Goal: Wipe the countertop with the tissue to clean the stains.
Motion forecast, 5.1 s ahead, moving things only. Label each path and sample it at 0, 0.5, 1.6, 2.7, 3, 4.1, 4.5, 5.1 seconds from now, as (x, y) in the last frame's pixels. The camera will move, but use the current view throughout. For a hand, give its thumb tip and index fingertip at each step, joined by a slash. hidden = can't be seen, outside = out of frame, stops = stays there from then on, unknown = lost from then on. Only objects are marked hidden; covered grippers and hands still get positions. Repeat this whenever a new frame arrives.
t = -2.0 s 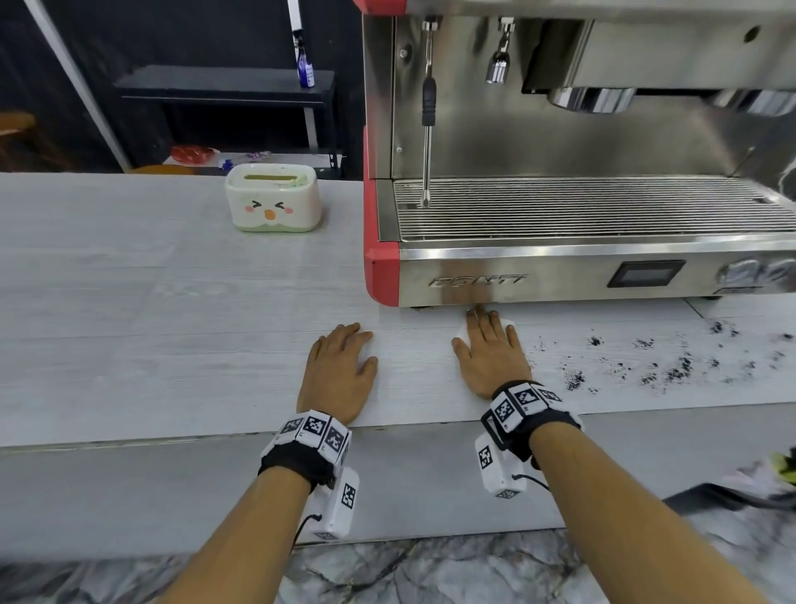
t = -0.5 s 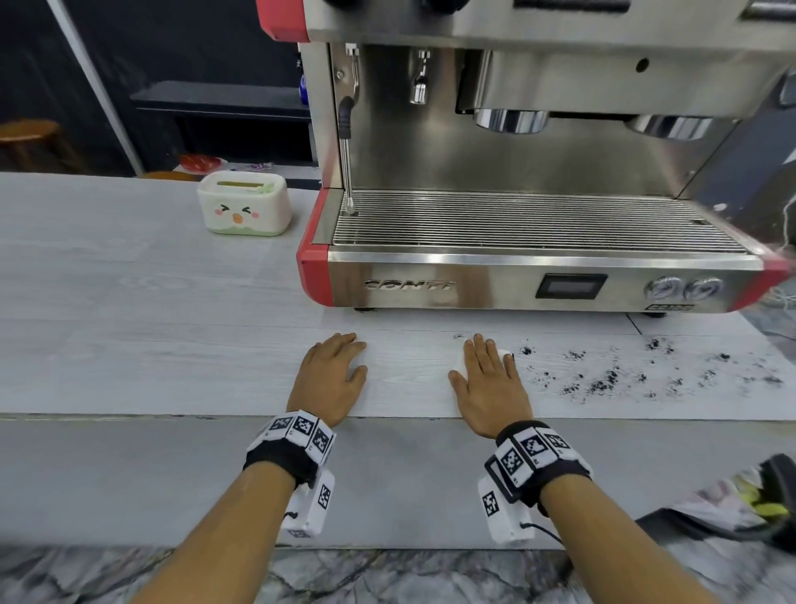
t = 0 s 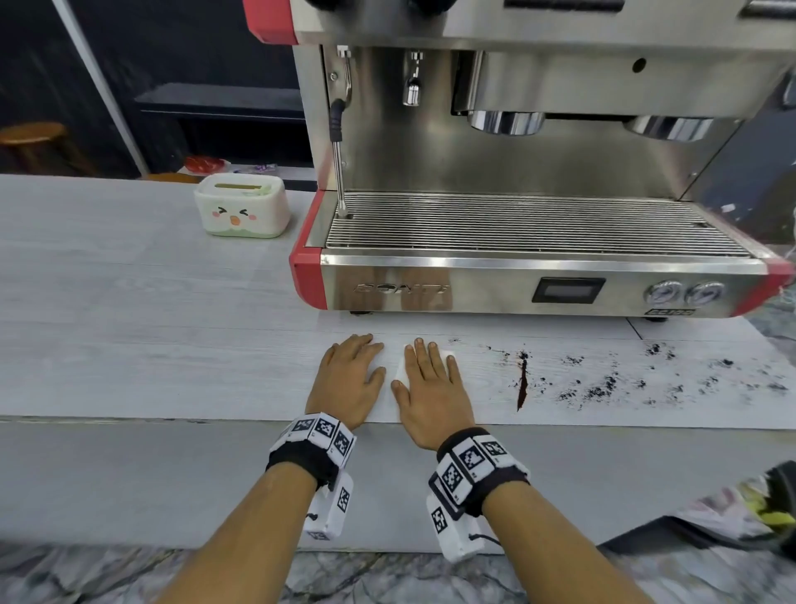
white tissue: (427, 366) (496, 363) (447, 340) (423, 364) (435, 374) (476, 370) (511, 372) (562, 368)
left hand: (380, 369)/(380, 344) (381, 369)/(381, 343) (381, 366)/(381, 343) (382, 367)/(381, 346) (379, 368)/(380, 345) (379, 370)/(380, 346) (381, 369)/(381, 346) (450, 370)/(443, 339)
right hand: (400, 381)/(409, 345) (464, 379)/(471, 344) (422, 349)/(430, 318) (399, 382)/(405, 344) (410, 391)/(415, 351) (452, 380)/(463, 345) (486, 384)/(492, 349) (540, 378)/(543, 343)

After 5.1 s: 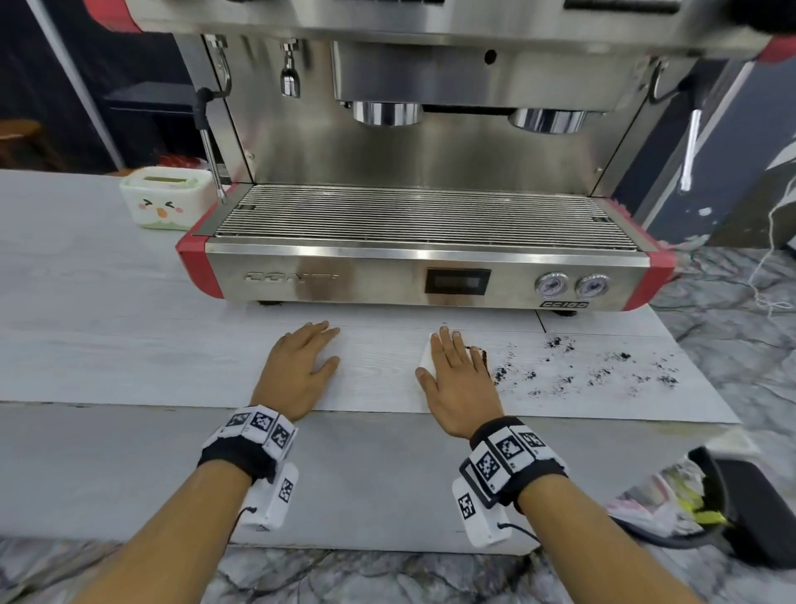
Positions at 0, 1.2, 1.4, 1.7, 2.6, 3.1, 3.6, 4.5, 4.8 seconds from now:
white tissue: (448, 357) (468, 354) (439, 351) (438, 342) (485, 341) (439, 363) (517, 365) (508, 372) (549, 372)
left hand: (333, 358)/(335, 329) (401, 367)/(401, 342) (395, 361)/(392, 338) stops
right hand: (422, 367)/(436, 333) (441, 361)/(456, 327) (414, 360)/(424, 327) (411, 351)/(419, 321) (457, 344)/(469, 314) (418, 378)/(419, 342) (489, 376)/(498, 344) (480, 383)/(488, 349) (520, 381)/(532, 349)

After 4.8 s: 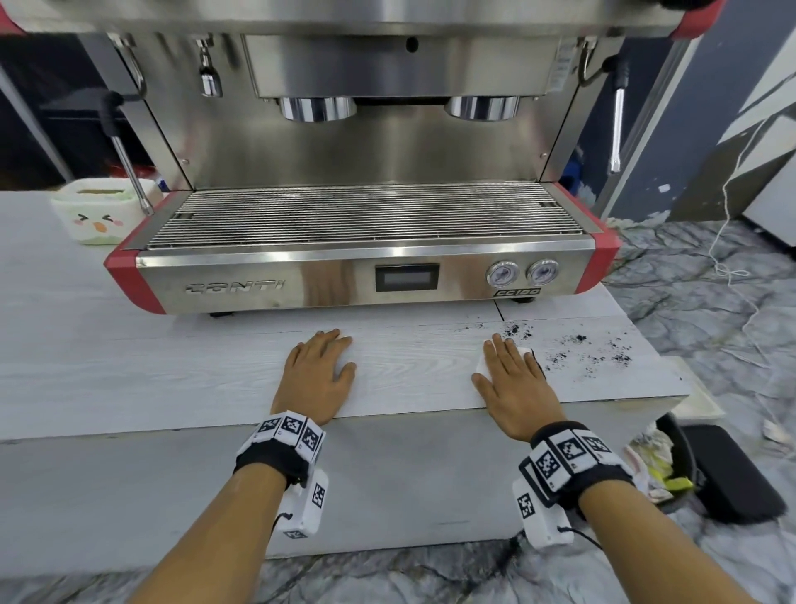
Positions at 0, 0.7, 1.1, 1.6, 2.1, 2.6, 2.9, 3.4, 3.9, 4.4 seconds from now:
white tissue: (506, 361) (446, 334) (458, 324) (518, 324) (449, 351) (506, 354) (540, 352) (454, 366) (516, 358) (553, 347)
left hand: (350, 364)/(349, 338) (400, 347)/(396, 323) stops
right hand: (478, 373)/(489, 340) (417, 345)/(421, 314) (434, 334)/(442, 306) (490, 333)/(503, 308) (429, 363)/(432, 331) (490, 370)/(485, 335) (516, 363)/(521, 332) (436, 384)/(435, 347) (495, 374)/(494, 338) (530, 358)/(534, 328)

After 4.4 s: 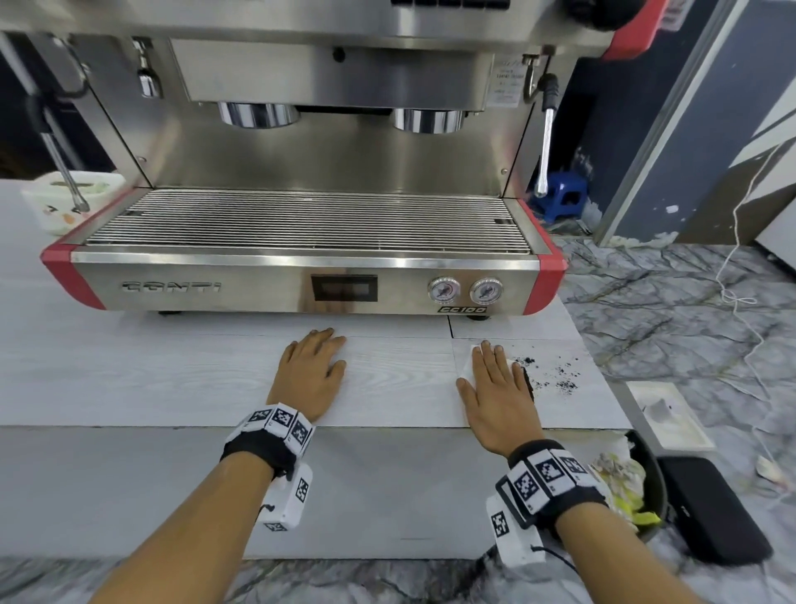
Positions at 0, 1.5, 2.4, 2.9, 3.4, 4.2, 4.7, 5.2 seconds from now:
white tissue: (493, 369) (460, 373) (524, 374) (455, 360) (486, 346) (511, 379) (547, 385) (564, 372)
left hand: (340, 361)/(343, 336) (413, 369)/(406, 343) (413, 373)/(409, 348) (411, 371)/(408, 346) (415, 372)/(410, 348) (442, 372)/(434, 346) (472, 369)/(464, 343) (485, 366)/(475, 342)
right hand: (464, 378)/(478, 347) (435, 388)/(438, 351) (502, 386)/(507, 351) (433, 374)/(437, 339) (462, 355)/(470, 324) (494, 399)/(486, 356) (539, 407)/(521, 364) (558, 393)/(536, 352)

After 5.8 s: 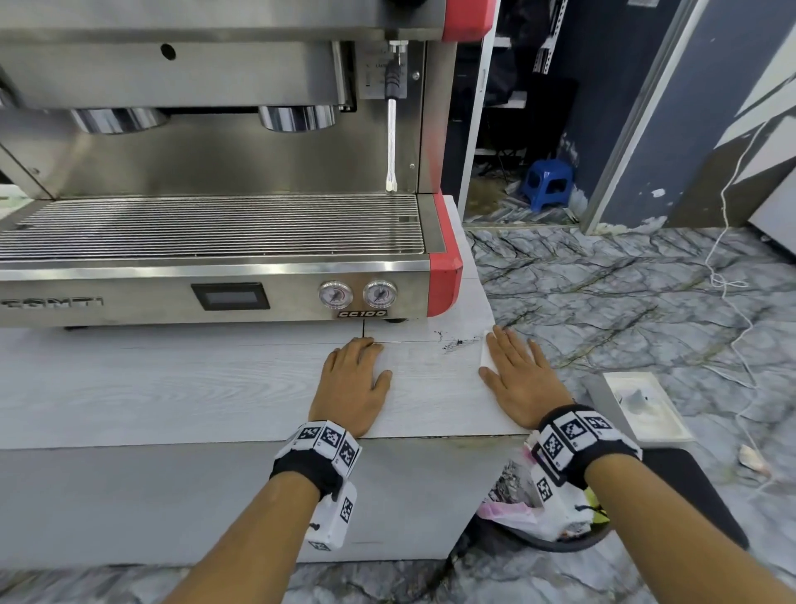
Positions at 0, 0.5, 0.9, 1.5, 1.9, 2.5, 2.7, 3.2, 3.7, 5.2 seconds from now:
white tissue: (502, 355) (445, 341) (409, 351) (445, 338) (491, 335) (469, 318) (472, 317) (478, 312) (492, 318) (513, 361)
left hand: (386, 370)/(381, 346) (384, 368)/(381, 344) (373, 358)/(372, 337) (372, 361)/(373, 338) (372, 361)/(373, 339) (372, 361)/(374, 338) (372, 361)/(374, 338) (373, 360)/(373, 337) (373, 361)/(374, 339) (393, 374)/(389, 344)
right hand: (481, 367)/(491, 333) (427, 353)/(440, 316) (381, 369)/(384, 334) (417, 349)/(428, 318) (464, 345)/(482, 318) (446, 330)/(453, 300) (430, 332)/(430, 306) (451, 327)/(458, 297) (469, 327)/(482, 301) (491, 373)/(502, 340)

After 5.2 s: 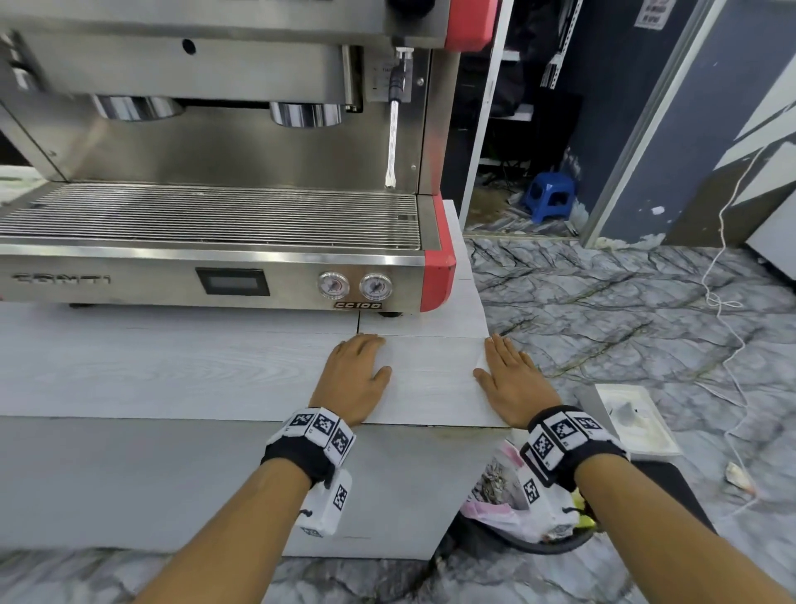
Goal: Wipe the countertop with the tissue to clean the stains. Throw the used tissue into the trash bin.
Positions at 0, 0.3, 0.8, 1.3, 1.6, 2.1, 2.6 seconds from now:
white tissue: (500, 359) (483, 354) (493, 351) (498, 338) (524, 336) (566, 335) (569, 355)
left hand: (384, 365)/(382, 337) (454, 348)/(454, 343) (496, 346)/(506, 339) (496, 331)/(506, 318) (519, 325)/(531, 315) (550, 320)/(557, 321) (555, 344)/(559, 350)
right hand: (478, 369)/(490, 338) (473, 372)/(475, 327) (495, 371)/(493, 317) (508, 337)/(496, 332) (533, 330)/(524, 340) (575, 325)/(562, 326) (575, 349)/(566, 350)

